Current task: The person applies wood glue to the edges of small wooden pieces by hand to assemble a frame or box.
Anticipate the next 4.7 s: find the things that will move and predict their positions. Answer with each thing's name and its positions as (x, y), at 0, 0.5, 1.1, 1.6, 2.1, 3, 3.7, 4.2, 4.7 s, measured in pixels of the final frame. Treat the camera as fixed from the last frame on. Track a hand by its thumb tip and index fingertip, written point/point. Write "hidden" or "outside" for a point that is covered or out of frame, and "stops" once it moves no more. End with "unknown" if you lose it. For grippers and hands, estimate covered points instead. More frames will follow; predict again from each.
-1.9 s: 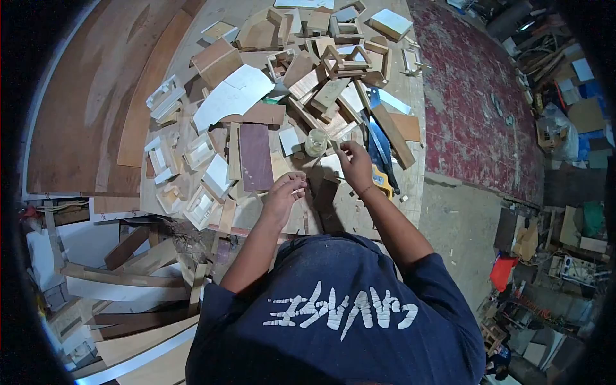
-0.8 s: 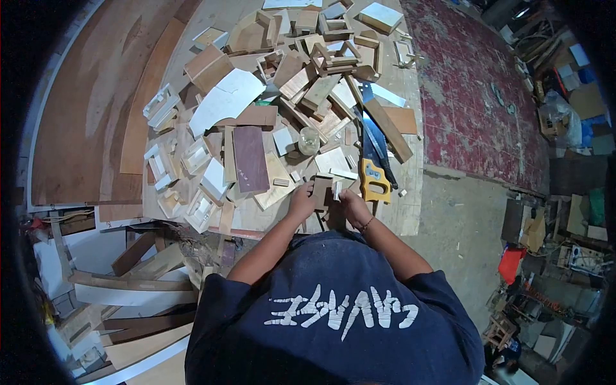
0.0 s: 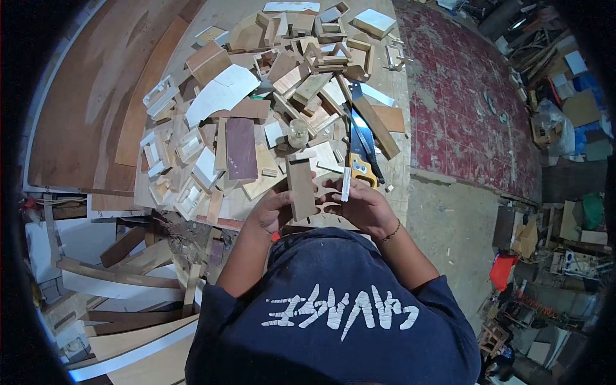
brown plywood panel with end block: (301, 187) (301, 196) (280, 186) (259, 178) (258, 214) (272, 230) (251, 213) (254, 201) (252, 187)
small plywood block: (346, 184) (328, 208) (295, 209) (314, 193) (323, 194) (314, 202) (306, 203) stops
left hand: (292, 195)/(311, 175) (274, 195)/(316, 184) (260, 182)/(307, 182) (272, 214)/(275, 159) (301, 236)/(273, 190) (297, 240)/(291, 201) (297, 243)/(273, 187) (292, 236)/(274, 175) (280, 221)/(278, 168)
right hand: (352, 188)/(334, 185) (339, 218)/(332, 207) (312, 222)/(305, 196) (324, 208)/(317, 179) (327, 204)/(323, 192) (318, 218)/(316, 199) (313, 236)/(317, 175) (309, 232)/(305, 194) (308, 224)/(308, 183)

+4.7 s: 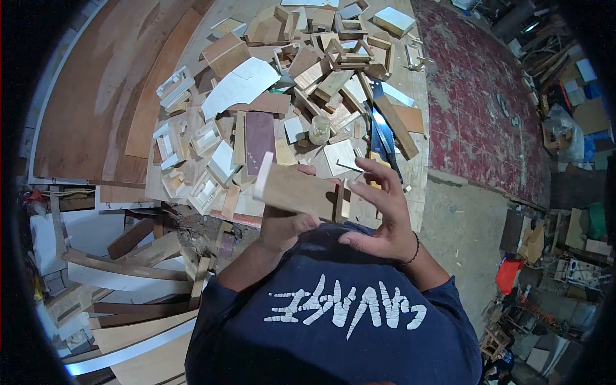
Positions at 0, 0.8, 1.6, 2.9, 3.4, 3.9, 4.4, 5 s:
brown plywood panel with end block: (298, 191) (313, 186) (318, 182) (314, 176) (313, 176) (315, 177) (340, 189) (339, 206)
small plywood block: (343, 201) (336, 210) (339, 208) (330, 201) (332, 201) (326, 202) (345, 200) (341, 221)
left hand: (317, 224)/(312, 168) (311, 195)/(335, 183) (313, 194)/(336, 180) (305, 184)/(331, 174) (301, 184)/(331, 173) (288, 182)/(333, 176) (302, 219)/(327, 211) (339, 238)/(334, 203)
right hand: (344, 227)/(348, 185) (346, 222)/(339, 205) (348, 220)/(343, 205) (340, 216)/(333, 199) (338, 223)/(329, 190) (330, 222)/(334, 188) (349, 218)/(352, 186) (350, 237)/(349, 206)

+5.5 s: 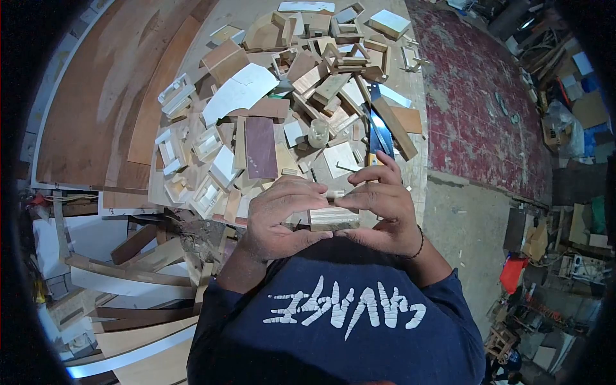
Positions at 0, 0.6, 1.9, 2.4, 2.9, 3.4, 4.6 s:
brown plywood panel with end block: (331, 202) (332, 204) (329, 201) (329, 197) (332, 190) stops
small plywood block: (334, 218) (333, 221) (327, 215) (329, 214) (329, 211) (324, 208) (324, 209)
left hand: (331, 236)/(325, 204) (330, 239)/(326, 206) (328, 237)/(317, 202) (309, 222)/(313, 194) (311, 218)/(315, 200) (321, 217)/(323, 194) (326, 220)/(324, 199)
right hand: (343, 232)/(339, 206) (344, 231)/(336, 206) (341, 230)/(340, 201) (347, 219)/(339, 207) (343, 214)/(338, 203) (347, 212)/(338, 202) (346, 217)/(341, 205)

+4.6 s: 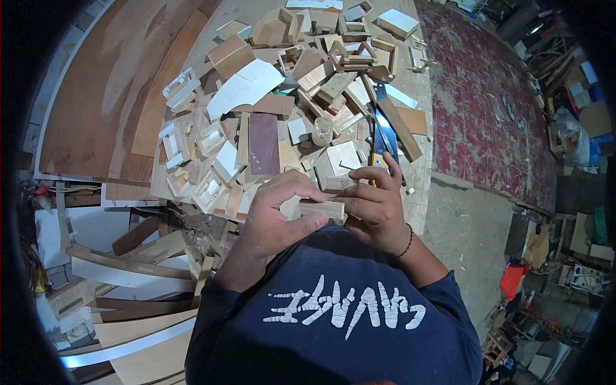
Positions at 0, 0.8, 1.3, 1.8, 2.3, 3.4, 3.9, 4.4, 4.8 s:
brown plywood panel with end block: (333, 191) (332, 187) (331, 189) (329, 189) (335, 199) (298, 131) (303, 145) (293, 172) (277, 185)
small plywood block: (322, 210) (316, 211) (323, 204) (333, 203) (332, 237) (303, 153) (302, 157) (298, 193) (284, 203)
thin pale wooden strip: (349, 165) (349, 165) (349, 165) (349, 165) hidden (344, 148) (352, 163) stops
left hand: (323, 220)/(323, 200) (330, 222)/(326, 203) (330, 226)/(320, 187) (334, 230)/(322, 184) (299, 192)/(329, 199) (288, 132)/(305, 122) (299, 162)/(297, 135) (286, 166)/(295, 162) (271, 182)/(278, 176)
right hand: (345, 218)/(340, 206) (340, 212)/(333, 202) (344, 212)/(343, 202) (345, 211)/(341, 200) (336, 216)/(336, 222) (345, 141)/(345, 139) (359, 167)/(364, 159) (381, 214)/(408, 196) (381, 206)/(406, 194)

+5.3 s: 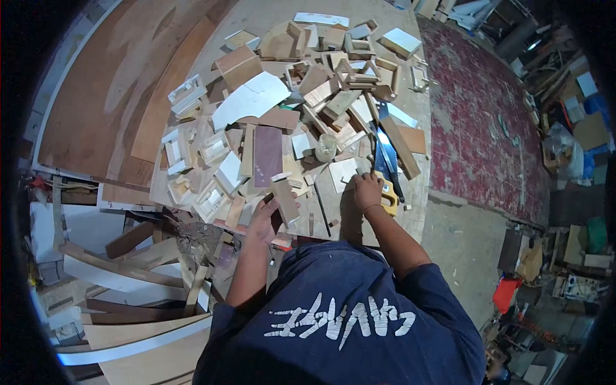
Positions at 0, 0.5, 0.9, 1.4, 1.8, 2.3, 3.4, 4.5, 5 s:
brown plywood panel with end block: (285, 199) (307, 181) (312, 166) (306, 167) (306, 167) (308, 166) (312, 175) (310, 178) (314, 184)
small plywood block: (293, 218) (314, 206) hidden hidden hidden hidden hidden hidden hidden
thin pale wooden strip: (349, 179) (345, 167) (325, 167) (318, 165) (318, 166) (319, 170) (319, 175) (310, 181) (314, 187)
left hand: (276, 198)/(285, 188) (302, 177)/(308, 166) (310, 167)/(313, 154) (306, 164)/(310, 153) (307, 164)/(310, 152) (310, 169)/(312, 152) (316, 171)/(318, 154) (304, 190)/(319, 159) (308, 198)/(321, 165)
right hand: (358, 184)/(356, 179) (350, 165)/(354, 164) (328, 171)/(333, 168) (320, 171)/(326, 165) (319, 172)/(325, 167) (319, 175)/(326, 175) (321, 175)/(321, 176) (313, 195)/(318, 191) (317, 203)/(320, 199)

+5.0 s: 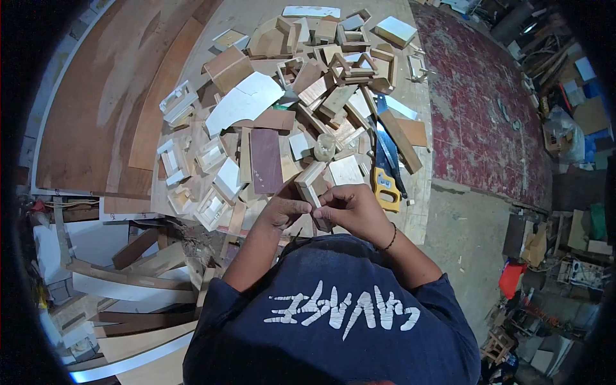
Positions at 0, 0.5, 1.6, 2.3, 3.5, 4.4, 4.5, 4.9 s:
brown plywood panel with end block: (314, 193) (319, 205) (319, 211) (346, 205) (334, 198) (342, 190) (342, 190) hidden
small plywood block: hidden hidden (334, 239) (333, 215) (342, 214) hidden hidden hidden
thin pale wooden strip: (314, 197) (318, 215) (306, 220) hidden (390, 191) (369, 215) (356, 217) (333, 203)
left hand: (308, 211)/(320, 172) (315, 230)/(325, 184) (295, 224)/(327, 186) (331, 213)/(332, 178) (329, 200)/(343, 196) (348, 209)/(352, 197) (350, 210)/(357, 199) (335, 197)/(337, 189)
right hand: (319, 215)/(321, 209) (326, 234)/(328, 227) (379, 199)/(375, 198) (359, 228)/(357, 218) (390, 197)/(391, 191) (373, 215)/(364, 212) (361, 215)/(353, 216) (340, 216)/(333, 211)

